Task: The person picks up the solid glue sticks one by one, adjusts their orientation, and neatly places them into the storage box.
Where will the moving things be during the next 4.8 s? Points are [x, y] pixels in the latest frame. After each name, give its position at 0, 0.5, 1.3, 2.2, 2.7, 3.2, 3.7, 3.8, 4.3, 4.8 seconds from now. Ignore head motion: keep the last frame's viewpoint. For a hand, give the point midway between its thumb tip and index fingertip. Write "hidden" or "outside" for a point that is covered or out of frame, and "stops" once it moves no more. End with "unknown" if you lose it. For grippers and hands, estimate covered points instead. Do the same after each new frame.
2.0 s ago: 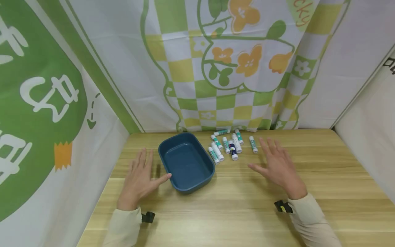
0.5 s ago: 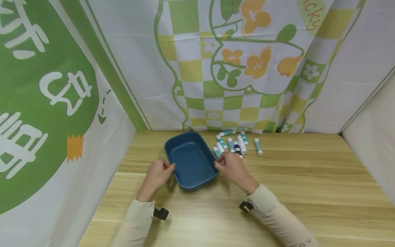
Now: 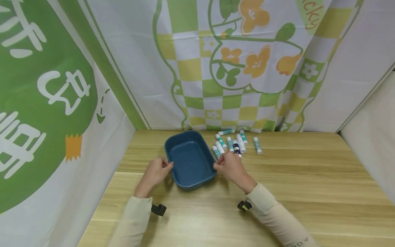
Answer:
green and white glue stick: [217, 152] [217, 152] [217, 152] [217, 154] [217, 154] [215, 147] [205, 135] [200, 138] [188, 144] [187, 145]
right hand: [210, 165] [208, 171] [216, 160] [215, 161] [217, 160] [217, 151] [207, 138] [202, 139] [191, 144] [190, 144]

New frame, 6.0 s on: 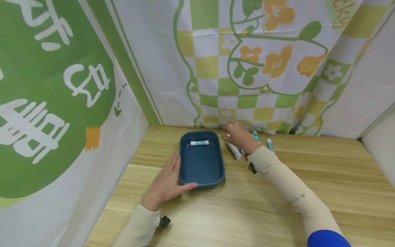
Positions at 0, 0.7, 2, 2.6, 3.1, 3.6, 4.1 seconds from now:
white glue stick: [235, 151] [233, 148] [232, 147] [226, 136] [213, 133] [200, 140] [198, 145]
right hand: [218, 136] [231, 153] [233, 154] [226, 142] [215, 137] [204, 143] [201, 145]

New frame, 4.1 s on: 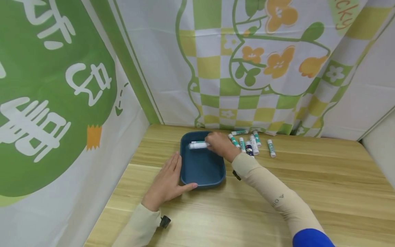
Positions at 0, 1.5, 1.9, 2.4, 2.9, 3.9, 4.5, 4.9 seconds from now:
navy and white glue stick: [249, 150] [249, 150] [249, 150] [249, 150] [249, 150] [250, 150] [247, 141] [230, 134]
right hand: [202, 145] [203, 142] [214, 135] [234, 142] [246, 152] [246, 156] [248, 151] [232, 139]

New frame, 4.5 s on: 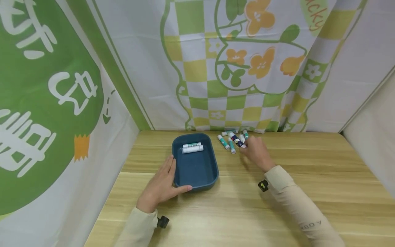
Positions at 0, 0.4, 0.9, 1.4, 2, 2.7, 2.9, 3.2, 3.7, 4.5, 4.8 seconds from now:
navy and white glue stick: [236, 140] [220, 134] [196, 143] [192, 151] stops
right hand: [239, 150] [222, 140] [199, 145] [196, 150] [195, 153] [195, 149] [197, 145] [205, 139] [218, 144] stops

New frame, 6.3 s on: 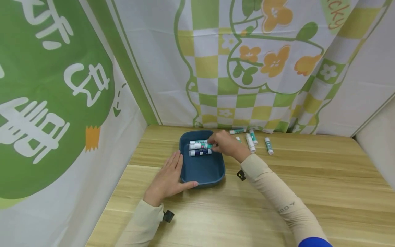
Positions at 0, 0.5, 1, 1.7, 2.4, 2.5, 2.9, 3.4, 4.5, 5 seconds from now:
green and white glue stick: [203, 145] [200, 155] stops
right hand: [203, 146] [201, 154] [199, 155] [200, 154] [203, 144] [205, 142] [221, 138] [236, 147] [236, 149] [235, 145]

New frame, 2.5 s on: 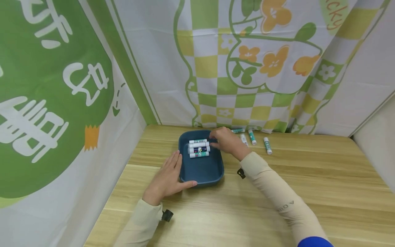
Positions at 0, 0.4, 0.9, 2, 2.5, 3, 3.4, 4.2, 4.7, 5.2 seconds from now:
green and white glue stick: [238, 143] [238, 143] [238, 143] [237, 143] [234, 138] [228, 132] [219, 133] [200, 150] [199, 156] [199, 158]
right hand: [205, 142] [220, 138] [235, 147] [235, 148] [234, 144] [228, 138] [219, 136] [201, 150] [200, 156] [201, 157]

